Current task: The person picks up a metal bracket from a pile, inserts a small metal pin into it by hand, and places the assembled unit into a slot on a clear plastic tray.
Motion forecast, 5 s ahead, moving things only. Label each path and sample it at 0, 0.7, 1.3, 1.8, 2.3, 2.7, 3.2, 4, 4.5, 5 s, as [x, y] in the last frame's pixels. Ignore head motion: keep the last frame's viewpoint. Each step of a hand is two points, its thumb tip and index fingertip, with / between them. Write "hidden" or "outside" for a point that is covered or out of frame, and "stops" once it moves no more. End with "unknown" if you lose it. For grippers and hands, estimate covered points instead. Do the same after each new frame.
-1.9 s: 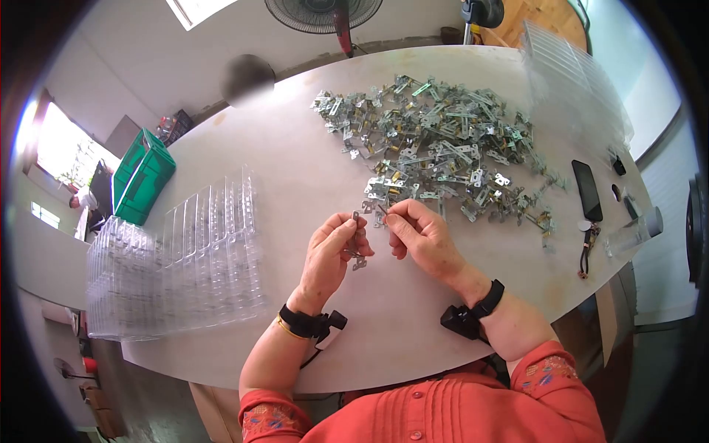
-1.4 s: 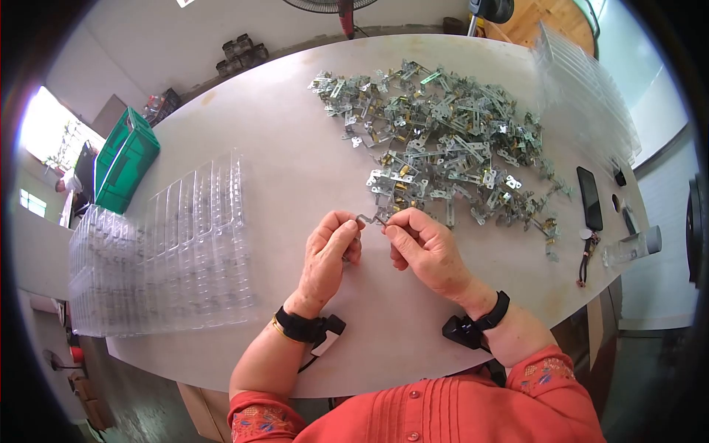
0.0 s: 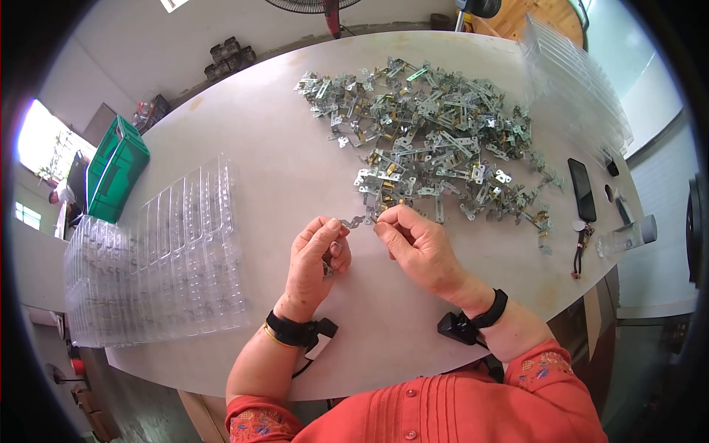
slotted metal bracket: [340, 230] [341, 233] [366, 241] [367, 249] [357, 249] [366, 222] [348, 236] [323, 219] [328, 215] [342, 227]
small metal pin: [373, 221] [369, 225] [364, 225] [367, 230] [375, 223] [388, 207] [345, 278] [340, 204] [348, 207] [344, 214]
left hand: [332, 221]/[341, 233] [335, 224]/[341, 236] [358, 241]/[353, 246] [371, 253]/[358, 255] [368, 251]/[358, 248] [336, 225]/[329, 220] [334, 220]/[344, 219] [315, 214]/[321, 213] [322, 217]/[325, 215] [344, 230]/[341, 225]
right hand: [380, 229]/[381, 231] [378, 230]/[380, 230] [384, 230]/[371, 228] [376, 238]/[371, 235] [381, 229]/[378, 229] [395, 216]/[392, 211] [361, 276]/[353, 266] [353, 210]/[355, 208] [361, 214]/[359, 201] [359, 220]/[361, 217]

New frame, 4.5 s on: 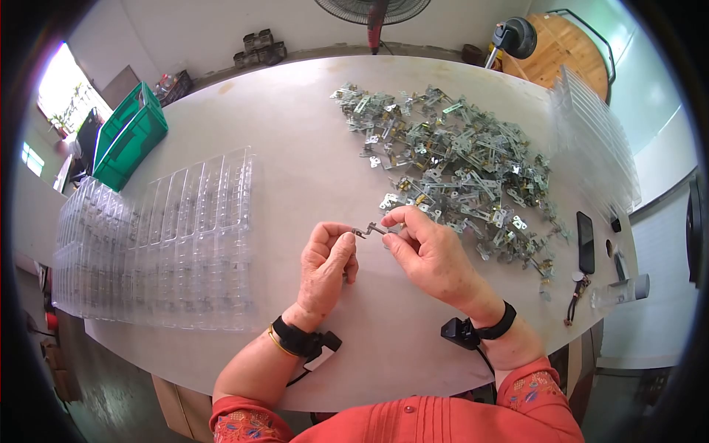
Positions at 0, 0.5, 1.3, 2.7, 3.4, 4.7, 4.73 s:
slotted metal bracket: [356, 234] [369, 248] [349, 239] [385, 267] [389, 248] [382, 234] [382, 234]
small metal pin: [380, 230] [375, 237] [380, 229] [393, 226] [396, 225] [376, 245] [378, 244]
left hand: [350, 235]/[352, 233] [370, 251]/[367, 246] [342, 233]/[347, 233] [384, 273]/[383, 262] [372, 260]/[379, 252] [380, 258]/[372, 238] [379, 257]/[372, 238]
right hand: [392, 240]/[392, 226] [389, 245]/[390, 242] [394, 239]/[394, 239] [397, 231]/[399, 237] [404, 223]/[403, 232] [395, 250]/[396, 246] [396, 248]/[398, 244]

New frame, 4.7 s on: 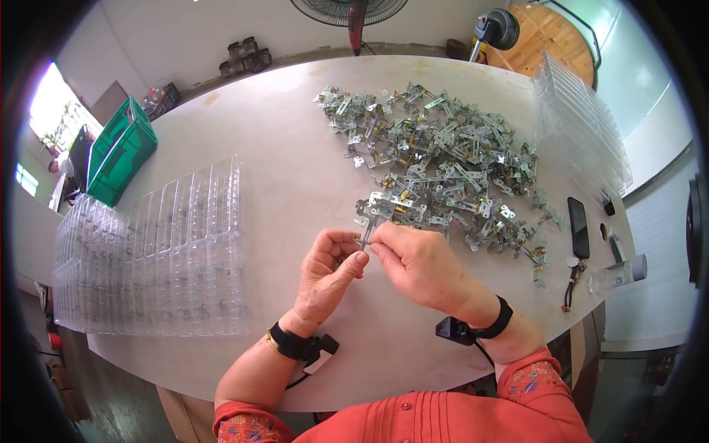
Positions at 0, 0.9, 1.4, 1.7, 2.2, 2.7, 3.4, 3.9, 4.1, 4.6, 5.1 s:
slotted metal bracket: [367, 231] [346, 221] [337, 228] [331, 229] [300, 216] [112, 231] [131, 230] [133, 232] [132, 232] hidden hidden
small metal pin: [362, 241] [351, 302] [356, 303] [356, 301] [356, 301] [355, 300] [355, 300] [354, 300] [353, 300] [352, 298] [367, 306]
left hand: [366, 255]/[358, 236] [341, 235]/[341, 232] [336, 238]/[326, 233] [332, 237]/[319, 235] [300, 229]/[288, 230] [118, 239]/[116, 243] [130, 235]/[126, 237] [134, 236]/[130, 239] [131, 237]/[130, 239] [158, 220]/[160, 223] [372, 281]/[362, 272]
right hand: [381, 245]/[383, 240] [363, 299]/[366, 303] [366, 300]/[368, 305] [367, 300]/[370, 304] [365, 298]/[369, 303] [365, 298]/[367, 303] [364, 296]/[366, 303] [364, 296]/[365, 302] [364, 296]/[365, 302] [361, 296]/[364, 301] [374, 308]/[374, 308]

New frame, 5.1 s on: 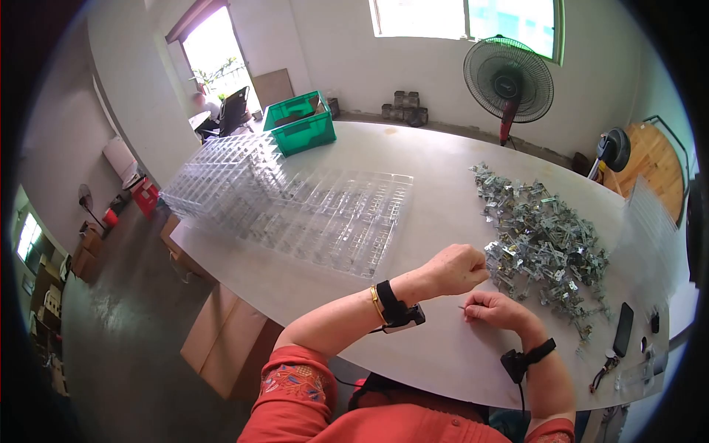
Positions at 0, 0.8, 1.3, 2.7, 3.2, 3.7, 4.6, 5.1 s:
small metal pin: [462, 307] [457, 315] [454, 321] [456, 318] [517, 229] [511, 226] [502, 220] [479, 234]
metal bracket with brass fitting: hidden hidden hidden hidden hidden hidden [496, 225] [475, 245]
left hand: [483, 274]/[477, 271] [477, 287]/[474, 291] [475, 284]/[473, 288] [478, 281]/[477, 286] [488, 284]/[492, 291] [489, 285]/[492, 292] [479, 252]/[487, 258] [471, 239]/[481, 242]
right hand: [467, 309]/[466, 311] [466, 328]/[465, 328] [462, 325]/[460, 327] [464, 322]/[461, 322] [520, 231]/[525, 233] [514, 234]/[518, 235] [503, 226]/[507, 226] [482, 238]/[485, 239]

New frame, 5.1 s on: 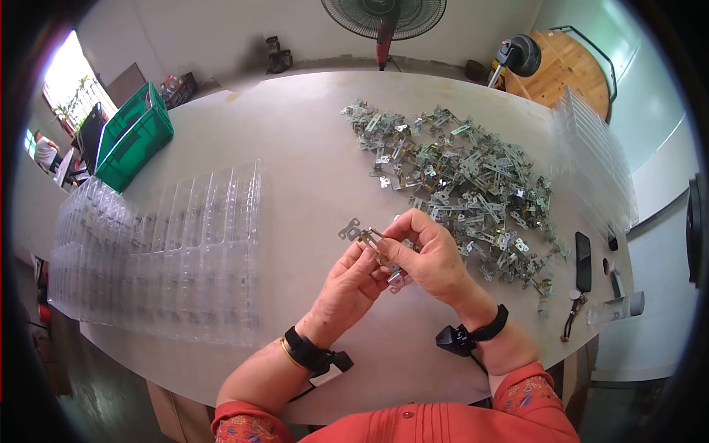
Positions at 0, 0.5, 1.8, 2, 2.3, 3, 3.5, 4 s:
small metal pin: [376, 234] [389, 236] [397, 241] [395, 242] [393, 247] [396, 242] [415, 231] [408, 237]
metal bracket with brass fitting: [374, 254] [377, 257] [389, 269] [390, 269] [392, 276] [395, 278] [380, 265] [381, 267]
left hand: [366, 247]/[383, 243] [368, 252]/[387, 250] [383, 260]/[389, 262] [386, 263]/[391, 264] [393, 269]/[394, 268] [398, 275]/[400, 273] [374, 253]/[387, 259] [374, 256]/[383, 260]
right hand: [382, 242]/[387, 238] [397, 239]/[401, 236] [420, 242]/[425, 236] [417, 245]/[420, 239] [411, 253]/[417, 250] [411, 250]/[418, 247] [430, 235]/[435, 236] [425, 241]/[431, 242]

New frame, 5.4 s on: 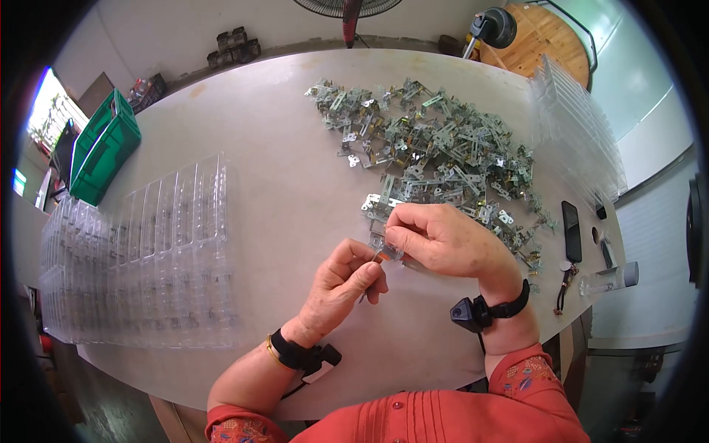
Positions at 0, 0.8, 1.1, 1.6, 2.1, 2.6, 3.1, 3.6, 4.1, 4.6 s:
small metal pin: [379, 234] hidden hidden hidden [376, 230] [371, 239] [367, 246] [374, 235] [382, 225] [380, 231]
metal bracket with brass fitting: [372, 265] [365, 268] [368, 242] [353, 231] [372, 264] [367, 270] [369, 276] [379, 285] [363, 265] [367, 268]
left hand: [375, 263]/[379, 261] [362, 253]/[372, 265] [341, 241]/[371, 248] [336, 236]/[350, 212] [353, 247]/[373, 240] [354, 249]/[372, 245] [368, 257]/[376, 257] [380, 269]/[387, 269] [344, 246]/[362, 244] [352, 249]/[369, 249]
right hand: [396, 235]/[399, 238] [399, 251]/[403, 245] [405, 227]/[408, 228] [402, 224]/[408, 227] [394, 233]/[396, 231] [390, 240]/[394, 236] [383, 249]/[385, 240] [382, 241]/[384, 237] [401, 226]/[397, 220] [399, 230]/[400, 228]

